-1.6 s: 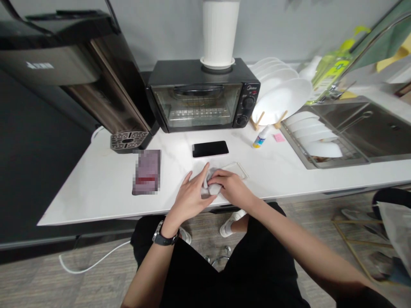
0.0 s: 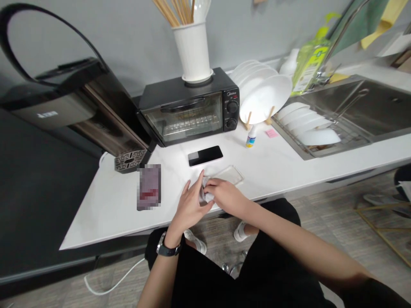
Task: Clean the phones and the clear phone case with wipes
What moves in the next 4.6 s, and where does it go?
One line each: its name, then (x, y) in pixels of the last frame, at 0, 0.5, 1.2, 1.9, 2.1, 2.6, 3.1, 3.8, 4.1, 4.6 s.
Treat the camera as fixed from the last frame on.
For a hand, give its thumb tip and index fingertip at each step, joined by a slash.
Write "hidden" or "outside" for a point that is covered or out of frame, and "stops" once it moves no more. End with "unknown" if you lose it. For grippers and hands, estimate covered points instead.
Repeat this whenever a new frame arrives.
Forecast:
clear phone case: (222, 181) (223, 183) (212, 178) (214, 181) (218, 182) (216, 181) (211, 176) (214, 181) (219, 182) (214, 182)
white cleaning wipe: (207, 189) (248, 165) (204, 181) (206, 185) (233, 164) (209, 186) (200, 191) (201, 198) (235, 171) (213, 185)
left hand: (212, 200)/(203, 170) (213, 191)/(208, 186) (203, 191)/(208, 196) (204, 192)/(208, 199) (209, 191)/(214, 185) (202, 193)/(209, 197) (200, 192)/(204, 201) (203, 195)/(205, 206) (208, 191)/(215, 185) (203, 193)/(208, 202)
right hand: (213, 195)/(202, 197) (253, 174)/(247, 163) (212, 193)/(194, 189) (212, 200)/(198, 191) (242, 175)/(224, 165) (219, 197)/(201, 191) (210, 198)/(192, 185) (212, 204)/(193, 194) (247, 181)/(225, 167) (227, 196)/(203, 190)

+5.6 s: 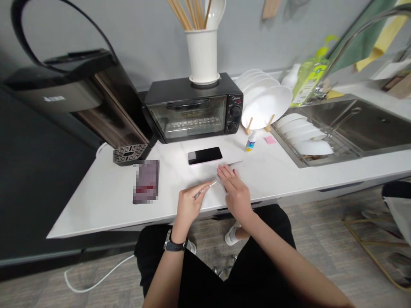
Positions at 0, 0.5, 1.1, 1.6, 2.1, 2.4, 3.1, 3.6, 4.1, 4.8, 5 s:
white cleaning wipe: (225, 172) (232, 168) (221, 176) (204, 191) (207, 183) (218, 178) (223, 173) (205, 183) (202, 183) (204, 183) (233, 169)
left hand: (205, 188)/(211, 186) (206, 188)/(211, 184) (203, 189)/(209, 190) (198, 191)/(201, 202) (201, 189)/(207, 194) (204, 190)/(210, 193) (203, 189)/(211, 188) (198, 190)/(198, 203) (199, 189)/(201, 200) (201, 190)/(203, 200) (207, 188)/(212, 186)
right hand: (233, 188)/(217, 169) (243, 181)/(224, 161) (233, 187)/(212, 172) (211, 202)/(191, 191) (220, 197)/(201, 178) (232, 189)/(211, 176) (237, 184)/(217, 169) (204, 199)/(190, 190) (208, 201)/(189, 190) (212, 200)/(194, 190) (241, 187)/(223, 168)

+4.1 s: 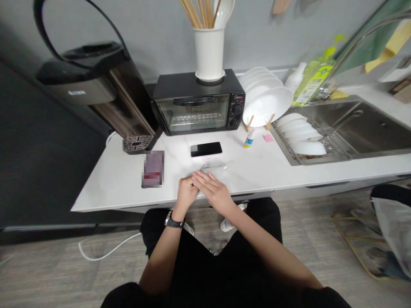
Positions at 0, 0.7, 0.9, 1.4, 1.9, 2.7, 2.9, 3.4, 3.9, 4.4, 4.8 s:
white cleaning wipe: (202, 174) (204, 174) (230, 163) (217, 171) (203, 180) (228, 163) (211, 172) (224, 166) (228, 162) (235, 166) (225, 170)
left hand: (199, 179)/(200, 189) (201, 180)/(202, 189) (206, 179)/(211, 177) (206, 180)/(208, 182) (202, 178)/(202, 188) (208, 178)/(211, 176) (205, 178)/(208, 183) (208, 178)/(212, 177) (208, 179)/(211, 177) (209, 180)/(213, 178) (207, 181)/(211, 182)
right hand: (206, 189)/(191, 179) (210, 189)/(194, 179) (236, 179)/(221, 162) (227, 179)/(210, 168) (210, 187)/(193, 179) (237, 172)/(221, 158) (220, 184)/(204, 169) (231, 179)/(217, 159) (237, 175)/(222, 157) (239, 179)/(224, 162) (232, 182)/(214, 170)

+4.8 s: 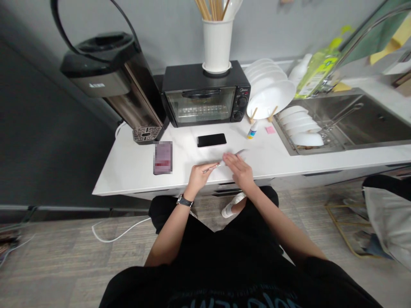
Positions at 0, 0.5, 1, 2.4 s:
clear phone case: (220, 163) (220, 162) (220, 160) (223, 155)
white cleaning wipe: (229, 158) (228, 158) (224, 159) (219, 160)
left hand: (213, 168)/(216, 169) (213, 167)/(216, 169) (212, 167)/(214, 168) (216, 158)/(214, 167)
right hand: (236, 169)/(220, 158) (236, 166)/(221, 155) (232, 166)/(218, 155) (224, 165)/(212, 157)

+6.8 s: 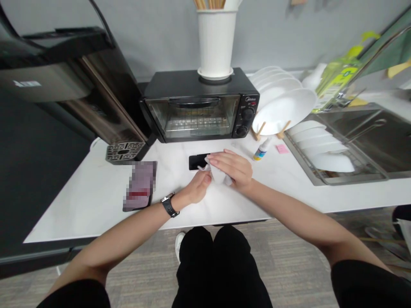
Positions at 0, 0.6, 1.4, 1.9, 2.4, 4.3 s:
white cleaning wipe: (218, 171) (219, 172) (218, 155) (223, 157) (219, 165) (212, 161)
right hand: (223, 168)/(220, 154) (223, 166)/(220, 153) (227, 160)/(221, 148) (223, 165)/(221, 150) (225, 164)/(218, 152) (218, 167)/(205, 157)

